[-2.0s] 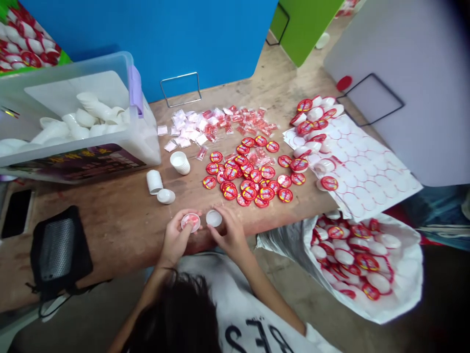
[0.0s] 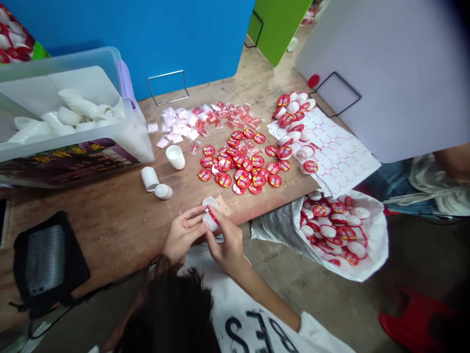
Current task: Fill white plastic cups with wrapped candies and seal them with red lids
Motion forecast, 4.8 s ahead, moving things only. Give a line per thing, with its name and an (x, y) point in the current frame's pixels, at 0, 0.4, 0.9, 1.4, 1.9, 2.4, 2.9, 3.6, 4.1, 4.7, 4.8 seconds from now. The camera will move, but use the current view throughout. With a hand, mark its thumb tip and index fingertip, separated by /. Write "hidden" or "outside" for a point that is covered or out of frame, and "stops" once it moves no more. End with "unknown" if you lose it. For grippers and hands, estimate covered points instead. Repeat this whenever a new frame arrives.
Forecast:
white plastic cup: (210, 221) (213, 225) (219, 225) (215, 229) (214, 226) (210, 227) (208, 231) (212, 227) stops
red printed lid: (214, 216) (215, 219) (222, 220) (216, 223) (215, 219) (211, 221) (208, 226) (213, 220) (214, 217) (208, 216) (208, 216)
left hand: (213, 224)/(207, 208) (215, 224)/(206, 210) (221, 226)/(222, 225) (210, 220)/(221, 232) (210, 221)/(218, 219) (206, 220)/(215, 222) (200, 222)/(210, 218) (203, 216)/(214, 217) (208, 219)/(211, 210) (215, 231)/(211, 208) (218, 230)/(213, 208)
right hand: (208, 230)/(208, 208) (206, 229)/(207, 210) (208, 229)/(213, 210) (204, 233)/(206, 215) (205, 231)/(206, 211) (205, 240)/(206, 213) (204, 242)/(201, 216) (203, 238)/(199, 209) (204, 235)/(202, 209) (208, 238)/(211, 214) (210, 236)/(212, 214)

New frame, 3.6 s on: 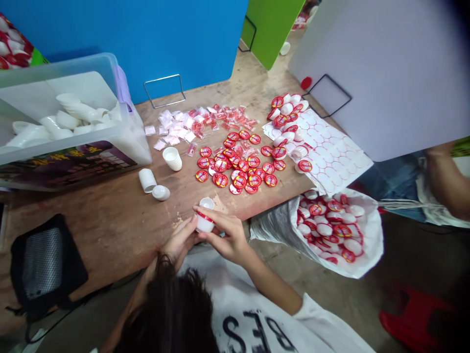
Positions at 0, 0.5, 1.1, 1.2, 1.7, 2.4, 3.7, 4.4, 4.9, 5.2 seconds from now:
white plastic cup: (204, 224) (204, 220) (202, 222) (202, 221) (209, 216) (205, 211) (294, 156) (289, 157) stops
white plastic cup: (207, 204) (207, 204) (207, 204) hidden hidden hidden (206, 205) (185, 204) (175, 212) (175, 210)
red printed lid: (205, 217) (205, 213) (201, 213) (201, 212) (204, 210) (207, 204) (292, 156) (287, 159) stops
left hand: (198, 215)/(210, 217) (202, 217)/(207, 210) (210, 229)/(206, 208) (212, 228)/(208, 207) (210, 218)/(214, 201) (199, 205)/(206, 205) (206, 213)/(205, 195) (188, 210)/(183, 198) (179, 217)/(173, 205) (180, 216)/(173, 204)
right hand: (198, 236)/(195, 209) (199, 234)/(197, 208) (204, 237)/(206, 214) (205, 234)/(208, 213) (215, 227)/(207, 210) (205, 222)/(207, 208) (288, 159)/(293, 149) (218, 167)/(213, 165) (190, 149)/(190, 142) (193, 148)/(193, 146)

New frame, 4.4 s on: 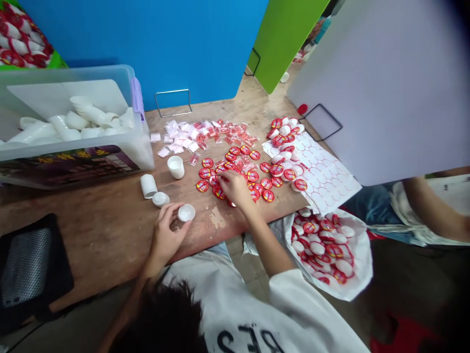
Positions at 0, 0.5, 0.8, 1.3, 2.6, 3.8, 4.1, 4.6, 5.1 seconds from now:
white plastic cup: (187, 213) (176, 220) (177, 218) (176, 221) (184, 222) (186, 229) (190, 228) (196, 232) (200, 236)
red printed lid: hidden hidden hidden hidden hidden (245, 206) (192, 226) (199, 226) (202, 229)
wrapped candy packets: hidden hidden (199, 155) (205, 167) (184, 224) (185, 228) hidden hidden hidden
left hand: (190, 219)/(185, 206) (180, 225)/(174, 212) (181, 224)/(174, 211) (181, 228)/(173, 213) (189, 224)/(187, 211) (190, 232)/(187, 220) (194, 235)/(193, 221) (197, 234)/(197, 219) (201, 235)/(195, 217)
right hand: (221, 178)/(215, 176) (194, 159)/(195, 152) (197, 157)/(197, 156) (202, 164)/(201, 166) (196, 235)/(187, 226) (244, 211)/(247, 198) (195, 238)/(185, 223) (196, 242)/(193, 222) (199, 245)/(195, 225)

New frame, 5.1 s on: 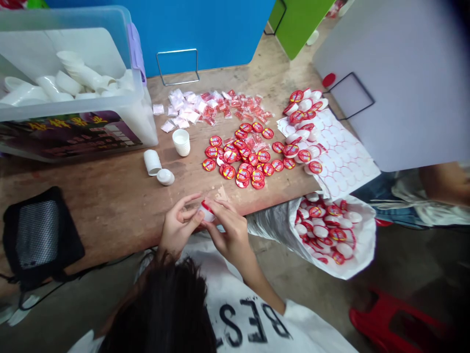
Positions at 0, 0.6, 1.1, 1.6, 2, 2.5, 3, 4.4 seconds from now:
white plastic cup: (206, 214) (223, 197) (309, 169) (306, 156) (296, 166) stops
red printed lid: (208, 207) (226, 192) (310, 165) (305, 152) (297, 166) stops
white plastic cup: (165, 176) (165, 176) (165, 176) (167, 176) (171, 184) (173, 184) (171, 183) (164, 189)
wrapped candy packets: hidden hidden hidden hidden hidden hidden (224, 106) (222, 184)
left hand: (208, 213)/(200, 195) (203, 204)/(203, 195) (157, 188)/(154, 178) (174, 183)/(167, 166) (173, 186)/(173, 178) (179, 186)/(176, 178) (176, 185)/(177, 179) (175, 189)/(179, 186)
right hand: (205, 222)/(202, 203) (223, 201)/(223, 187) (294, 172)/(301, 163) (296, 152)/(311, 139) (241, 115)/(237, 113) (213, 104)/(211, 103) (223, 108)/(217, 107) (210, 183)/(210, 188)

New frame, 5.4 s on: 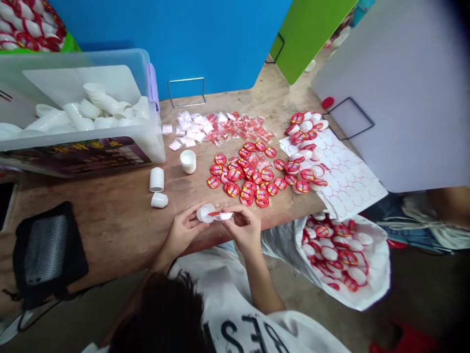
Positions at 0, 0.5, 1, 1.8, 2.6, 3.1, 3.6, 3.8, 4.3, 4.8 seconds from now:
white plastic cup: (206, 213) (205, 217) (194, 218) (198, 219) (212, 229) (213, 229) (211, 232) (210, 229) (260, 200) (302, 199)
red printed lid: hidden hidden (245, 200) (204, 218) (216, 226) (216, 225) (214, 226) (214, 224) (260, 195) (303, 200)
wrapped candy packets: (221, 215) (205, 215) (194, 216) hidden hidden hidden hidden hidden hidden hidden
left hand: (210, 225)/(207, 204) (211, 221)/(210, 207) (199, 216)/(200, 213) (207, 219)/(206, 204) (213, 230)/(206, 206) (209, 225)/(207, 212) (206, 218)/(219, 220) (205, 217)/(218, 220) (197, 212)/(198, 202) (169, 199)/(173, 188)
right hand: (220, 217)/(222, 213) (216, 225)/(204, 216) (232, 198)/(233, 189) (206, 232)/(199, 212) (209, 239)/(213, 221) (208, 237)/(207, 219) (200, 234)/(205, 223) (201, 232)/(204, 223) (256, 210)/(263, 195) (289, 198)/(299, 189)

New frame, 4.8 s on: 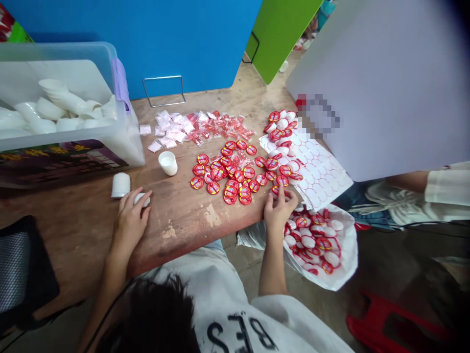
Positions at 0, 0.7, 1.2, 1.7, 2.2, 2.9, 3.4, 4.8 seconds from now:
white plastic cup: (142, 200) (186, 226) (164, 214) (169, 217) (168, 218) (168, 218) (168, 218) (163, 215)
white plastic cup: hidden (192, 223) (206, 213) (208, 212) (208, 212) (208, 212) (208, 212) (204, 219)
pale pink candy packet: hidden hidden hidden hidden (154, 146) (154, 159) (156, 209) (161, 213)
clear wrapped candy packet: hidden hidden hidden hidden hidden (187, 142) (221, 194) (203, 218)
left hand: (150, 205)/(153, 193) (190, 235)/(187, 218) (168, 214)/(165, 208) (177, 224)/(176, 203) (147, 153)/(157, 140) (159, 166)/(163, 156) (149, 216)/(150, 208) (164, 210)/(166, 205)
right hand: (269, 195)/(278, 185) (189, 222)/(191, 218) (205, 222)/(205, 202) (203, 225)/(206, 202) (215, 159)/(210, 157) (186, 145)/(186, 148) (228, 193)/(225, 191) (205, 212)/(199, 210)

